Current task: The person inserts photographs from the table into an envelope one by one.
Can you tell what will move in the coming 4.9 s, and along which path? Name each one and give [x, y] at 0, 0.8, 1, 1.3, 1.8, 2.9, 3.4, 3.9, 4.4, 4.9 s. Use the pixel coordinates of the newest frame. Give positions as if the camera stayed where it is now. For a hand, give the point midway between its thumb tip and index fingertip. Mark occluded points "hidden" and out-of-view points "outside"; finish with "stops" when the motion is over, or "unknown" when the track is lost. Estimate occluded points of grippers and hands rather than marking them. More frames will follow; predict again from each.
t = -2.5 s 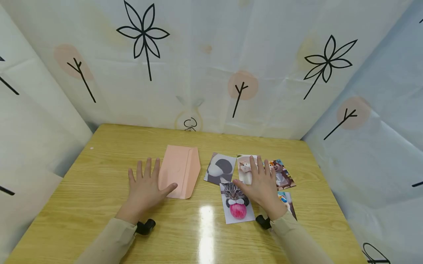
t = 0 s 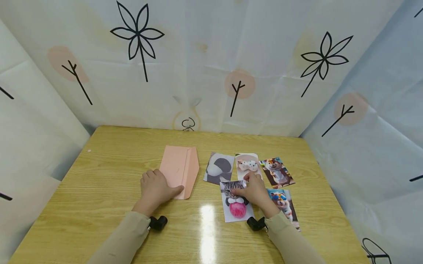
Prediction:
pink envelope: [179, 172] [175, 174] [176, 173] [179, 168] [181, 162] [186, 166] stops
photo of cat with pink yarn ball: [237, 201] [238, 199] [240, 197] [240, 196] [238, 182] [230, 155] [224, 157] [216, 160] [212, 161] [206, 170]
left hand: [168, 184] [158, 187] [158, 185] [162, 181] [165, 175] [169, 178] [172, 178] [171, 179] [171, 180] [175, 180]
right hand: [238, 186] [246, 180] [247, 178] [248, 176] [252, 166] [250, 152] [244, 153] [233, 155] [229, 156] [222, 158]

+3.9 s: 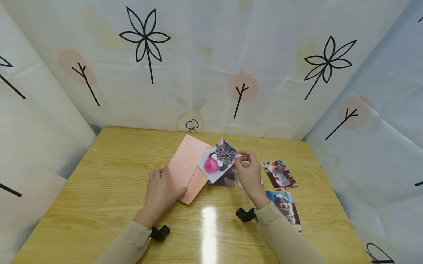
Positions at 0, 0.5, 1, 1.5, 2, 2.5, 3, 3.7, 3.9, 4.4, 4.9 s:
photo of cat with pink yarn ball: [219, 161] [215, 162] [209, 171] [203, 172] [205, 171] [201, 177] hidden hidden hidden hidden hidden
left hand: [175, 179] [175, 180] [178, 180] [179, 181] [180, 181] [182, 183] [177, 183] stops
right hand: [237, 156] [233, 157] [225, 160] [212, 160] [212, 159] [207, 160] [223, 163] [267, 188] [274, 193] [279, 200] [279, 199]

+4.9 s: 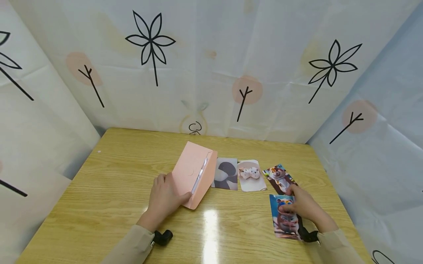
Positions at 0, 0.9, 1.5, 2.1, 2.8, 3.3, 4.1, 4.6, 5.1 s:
blue photo of hamster in sunglasses: [287, 217] [278, 202] [259, 184] [244, 172] [227, 165] [223, 168] [211, 179] [208, 177] [206, 179]
right hand: [283, 203] [282, 182] [270, 166] [258, 156] [242, 154] [237, 158] [221, 165] [220, 166] [216, 166]

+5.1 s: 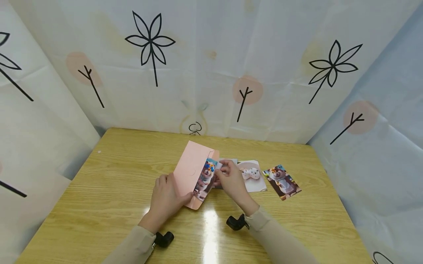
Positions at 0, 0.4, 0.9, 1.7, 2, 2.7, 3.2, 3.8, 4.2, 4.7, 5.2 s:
right hand: [216, 166] [217, 168] [214, 167] [209, 174] [219, 168] [253, 168] [274, 170] [282, 175] [281, 177] [284, 176] [296, 171]

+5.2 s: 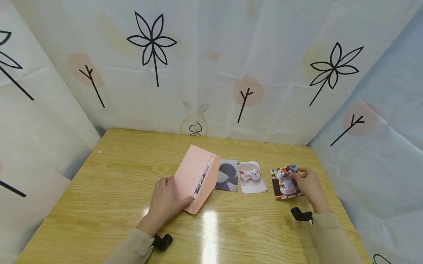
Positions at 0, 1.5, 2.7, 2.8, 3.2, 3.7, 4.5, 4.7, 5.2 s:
colorful photo of hamster on brown chair: [286, 182] [236, 162] [216, 181] [215, 181] [211, 180] [211, 180] [209, 180] stops
right hand: [296, 173] [247, 163] [223, 179] [221, 179] [219, 174] [219, 176] [215, 173] [214, 173] [210, 175]

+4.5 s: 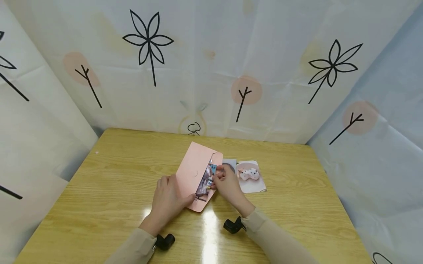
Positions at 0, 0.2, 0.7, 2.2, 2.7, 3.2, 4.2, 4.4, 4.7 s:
right hand: [214, 173] [212, 172] [209, 174] [251, 165] [253, 167] [254, 173] [253, 178] [257, 175] [262, 173]

